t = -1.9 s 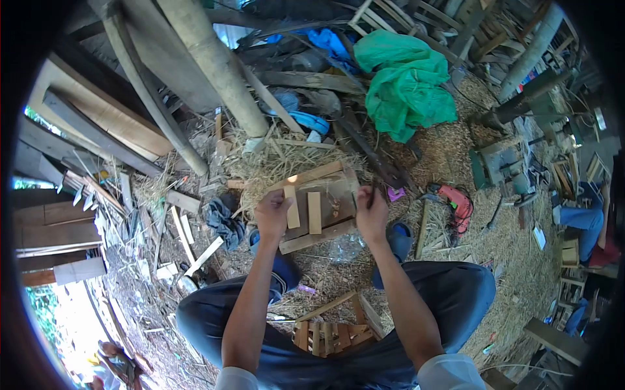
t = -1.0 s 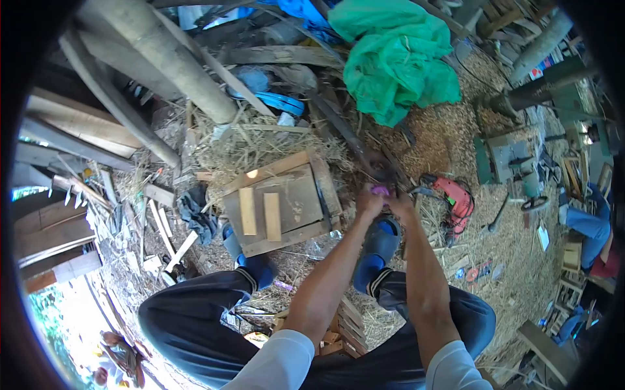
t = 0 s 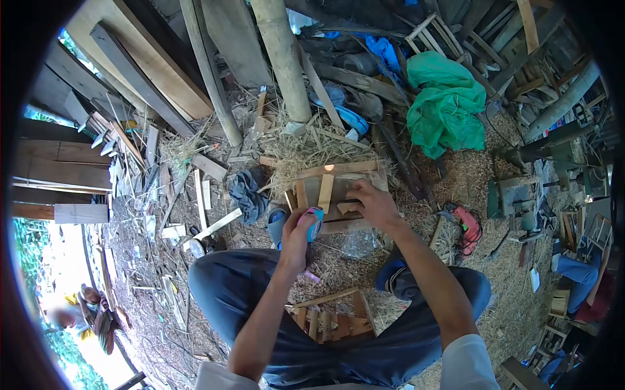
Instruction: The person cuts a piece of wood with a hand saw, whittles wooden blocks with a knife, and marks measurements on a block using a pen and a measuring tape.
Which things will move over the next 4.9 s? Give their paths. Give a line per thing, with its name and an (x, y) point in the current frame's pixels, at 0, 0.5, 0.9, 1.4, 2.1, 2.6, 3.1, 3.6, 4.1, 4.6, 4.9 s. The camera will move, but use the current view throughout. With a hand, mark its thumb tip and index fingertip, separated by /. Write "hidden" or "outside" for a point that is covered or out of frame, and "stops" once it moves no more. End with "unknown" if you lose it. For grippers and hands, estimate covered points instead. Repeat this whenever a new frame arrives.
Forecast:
pink and blue tape measure: (313, 222) (344, 222) (350, 212) (350, 215) (353, 203) stops
black pen: (396, 219) (377, 208) (402, 191) (396, 192) (388, 183) (388, 181) (384, 187) (386, 188) (387, 185) (385, 189) (386, 199)
short pale wooden block: (349, 207) (359, 196) (359, 196) (359, 196) (360, 192) stops
left hand: (309, 215)/(312, 212) (356, 228)/(345, 212) (355, 215)/(354, 199) (352, 215)/(357, 201) (357, 200)/(355, 195) (358, 197)/(360, 186) (358, 198)/(357, 189) (358, 201)/(357, 194) stops
right hand: (353, 206)/(347, 199) (355, 222)/(355, 220) (387, 195)/(386, 203) (384, 196)/(388, 200) (379, 190)/(380, 185) (378, 187)/(379, 185) (377, 192)/(376, 181) (377, 195)/(378, 182) (378, 195)/(383, 194) (382, 197)/(384, 195) (386, 211)/(390, 209)

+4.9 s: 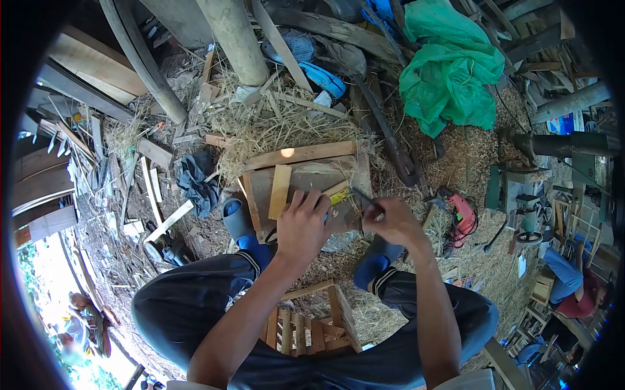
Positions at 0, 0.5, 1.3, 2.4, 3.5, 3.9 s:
pink and blue tape measure: (322, 214) (321, 218) (321, 215) (328, 231) (307, 224) (310, 219)
black pen: (367, 202) (367, 190) (396, 192) (431, 183) (382, 205) (384, 199)
short pale wooden block: (333, 191) (332, 194) (333, 198) hidden (333, 205) (333, 205)
left hand: (327, 211)/(324, 206) (328, 213)/(323, 207) (330, 215)/(323, 208) (346, 229)/(342, 212) (315, 227)/(319, 216) (317, 222)/(320, 210)
right hand: (367, 221)/(372, 215) (355, 207)/(362, 197) (386, 211)/(396, 206) (391, 194)/(386, 190) (366, 217)/(370, 212) (365, 211)/(373, 207)

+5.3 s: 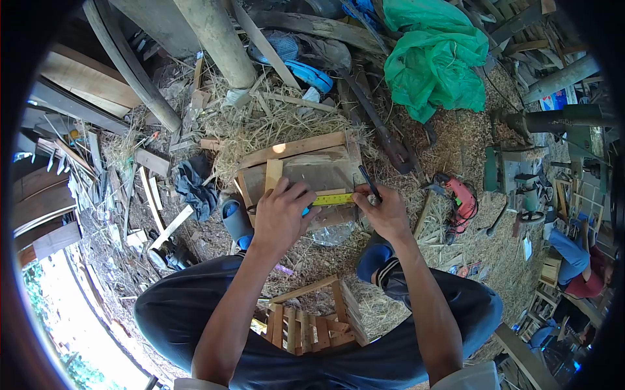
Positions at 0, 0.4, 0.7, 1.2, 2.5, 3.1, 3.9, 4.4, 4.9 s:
black pen: (370, 184) (370, 185) (370, 184) (370, 183) (369, 182) (370, 184) (379, 179) (393, 177) (398, 181)
right hand: (356, 196)/(360, 191) (356, 195)/(360, 190) (358, 195)/(361, 191) (357, 194)/(361, 191) (358, 194)/(361, 190) (359, 193)/(360, 188) (364, 185)/(368, 179) (381, 164)/(365, 174) (374, 173)/(372, 166)

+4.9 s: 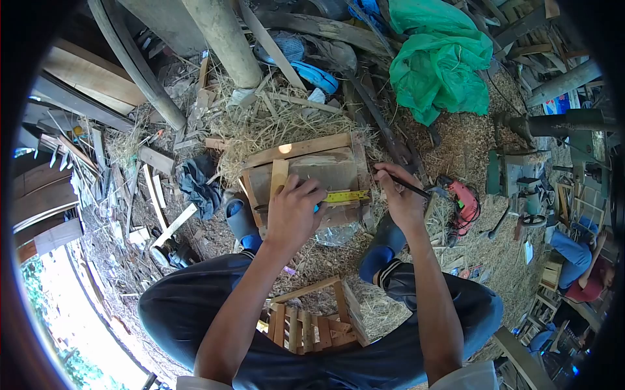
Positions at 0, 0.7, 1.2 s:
black pen: (402, 183) (386, 189) (415, 180)
right hand: (379, 174)/(377, 167) (358, 194)/(357, 187) (391, 169)/(389, 165)

